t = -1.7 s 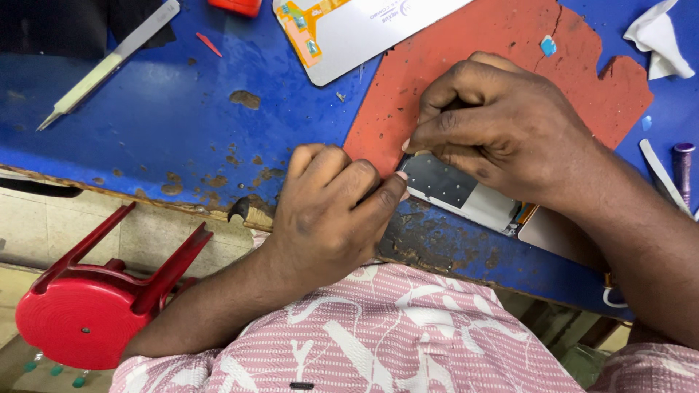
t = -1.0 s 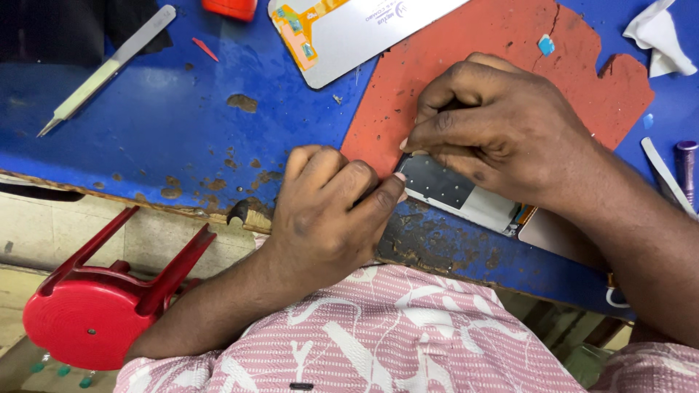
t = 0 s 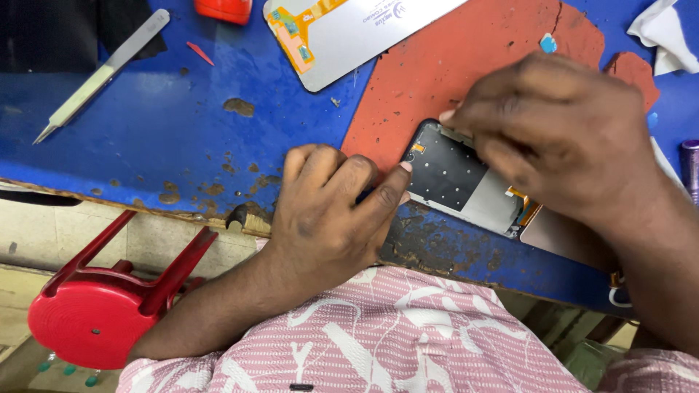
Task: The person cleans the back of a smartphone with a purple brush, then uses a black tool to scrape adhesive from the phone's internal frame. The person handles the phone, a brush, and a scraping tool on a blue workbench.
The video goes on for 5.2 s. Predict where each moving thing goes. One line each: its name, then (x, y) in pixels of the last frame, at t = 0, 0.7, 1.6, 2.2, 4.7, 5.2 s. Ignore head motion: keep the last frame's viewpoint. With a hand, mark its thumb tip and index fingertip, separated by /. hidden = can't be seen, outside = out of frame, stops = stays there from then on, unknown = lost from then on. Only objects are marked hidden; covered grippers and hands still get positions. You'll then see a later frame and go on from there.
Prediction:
left hand: (395, 200)/(407, 168) (395, 199)/(407, 167) (389, 200)/(400, 180) (331, 199)/(356, 176) unknown
right hand: (481, 132)/(457, 113) (452, 169)/(423, 149) (470, 164)/(449, 140) (641, 232)/(639, 226) (588, 222)/(618, 229) (600, 218)/(624, 228)

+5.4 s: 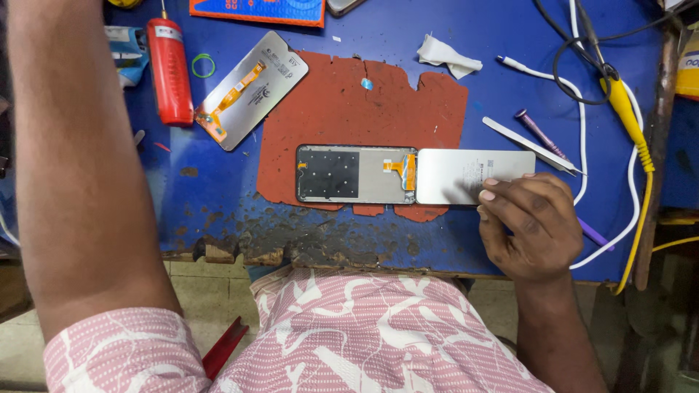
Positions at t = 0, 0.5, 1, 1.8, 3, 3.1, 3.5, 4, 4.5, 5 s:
black glue tube: hidden (356, 174) (381, 222) (396, 249) (407, 228) (407, 226) (451, 177) (386, 180) (380, 177) (378, 177)
small black tube cap: hidden (255, 152) (299, 246) hidden (350, 231) (348, 228) hidden hidden hidden hidden
right hand: (482, 195)/(488, 196) (427, 230)/(437, 178) (422, 209)/(421, 194) (416, 263)/(402, 227) (413, 242)/(415, 215) (410, 243)/(412, 216) (445, 193)/(461, 165) (379, 185)/(395, 166) (373, 183)/(386, 164) (373, 181)/(384, 164)

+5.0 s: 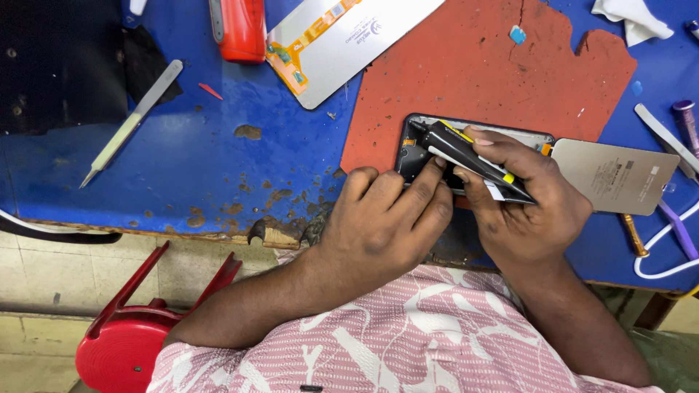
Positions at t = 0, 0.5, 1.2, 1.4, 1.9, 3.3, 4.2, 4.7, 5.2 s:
black glue tube: (474, 160) (475, 161) (481, 160) (483, 162) (491, 161) (529, 162) (564, 169) (586, 171) (596, 174)
left hand: (429, 206)/(437, 189) (432, 206)/(437, 191) (431, 206)/(439, 190) (430, 205)/(438, 189) (429, 203)/(435, 187) (423, 199)/(433, 178) stops
right hand: (463, 164)/(488, 146) (461, 161)/(486, 144) (468, 162)/(496, 145) (472, 161)/(498, 145) (481, 161)/(505, 146) (524, 166)/(549, 151) (554, 166)/(585, 154) (578, 168)/(609, 158) (588, 173)/(622, 161)

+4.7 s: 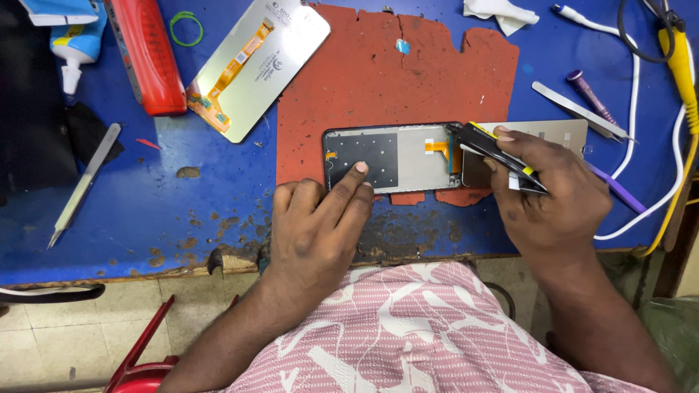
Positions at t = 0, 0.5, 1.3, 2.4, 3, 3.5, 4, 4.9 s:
black glue tube: (497, 155) (507, 156) (501, 160) (391, 154) (392, 154) (392, 165) (393, 171) (393, 177)
left hand: (357, 204)/(363, 186) (359, 204)/(364, 186) (356, 210)/(364, 186) (332, 205)/(326, 191) stops
right hand: (493, 153)/(509, 140) (504, 156)/(522, 140) (502, 166)/(529, 153) (387, 160)/(394, 139) (389, 160)/(399, 142) (388, 171)/(399, 151) (389, 175)/(398, 158) (389, 181)/(400, 164)

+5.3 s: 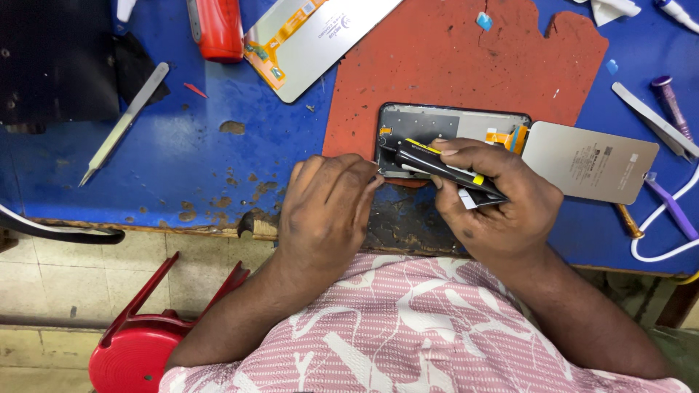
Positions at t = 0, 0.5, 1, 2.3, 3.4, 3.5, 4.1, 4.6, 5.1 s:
black glue tube: (443, 169) (442, 175) (437, 178) (429, 190) (442, 184) (442, 183) (445, 183) (456, 172) (474, 172)
small black tube cap: hidden hidden (358, 177) (367, 154) (366, 158) stops
left hand: (374, 183)/(373, 167) (375, 182)/(374, 166) (369, 179)/(358, 168) (375, 153)/(372, 148) (378, 157)/(369, 151) (376, 158)/(370, 151) (374, 158)/(369, 150) (371, 158)/(366, 152) (373, 162)/(370, 147)
right hand: (439, 173)/(455, 155) (438, 178)/(452, 159) (433, 180)/(450, 163) (428, 197)/(439, 179) (435, 191)/(443, 167) (435, 191)/(442, 168) (439, 190)/(448, 166) (456, 188)/(456, 155) (474, 186)/(474, 154)

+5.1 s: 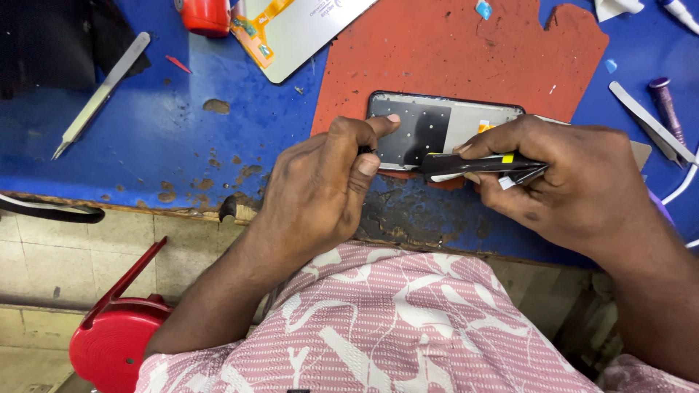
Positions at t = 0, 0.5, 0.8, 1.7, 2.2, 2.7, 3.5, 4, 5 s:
black glue tube: (478, 166) (499, 169) (511, 171) (537, 184) (539, 190) (614, 199) (611, 243) (586, 233) (633, 238)
small black tube cap: (365, 150) (361, 150) (358, 151) (358, 152) (357, 151) (358, 160) (325, 209) (252, 220) hidden
left hand: (376, 151)/(372, 135) (372, 150)/(362, 149) (371, 151)/(359, 150) (371, 146)/(358, 148) (373, 147)/(357, 147) (378, 163)/(362, 154) (329, 214)/(329, 197) (260, 216)/(242, 202) (527, 175)/(599, 118)
right hand: (478, 180)/(480, 147) (497, 186)/(501, 150) (511, 187)/(511, 149) (540, 198)/(538, 163) (536, 206)/(532, 169) (593, 218)/(588, 177) (608, 243)/(625, 237) (593, 237)/(606, 223) (640, 251)/(659, 228)

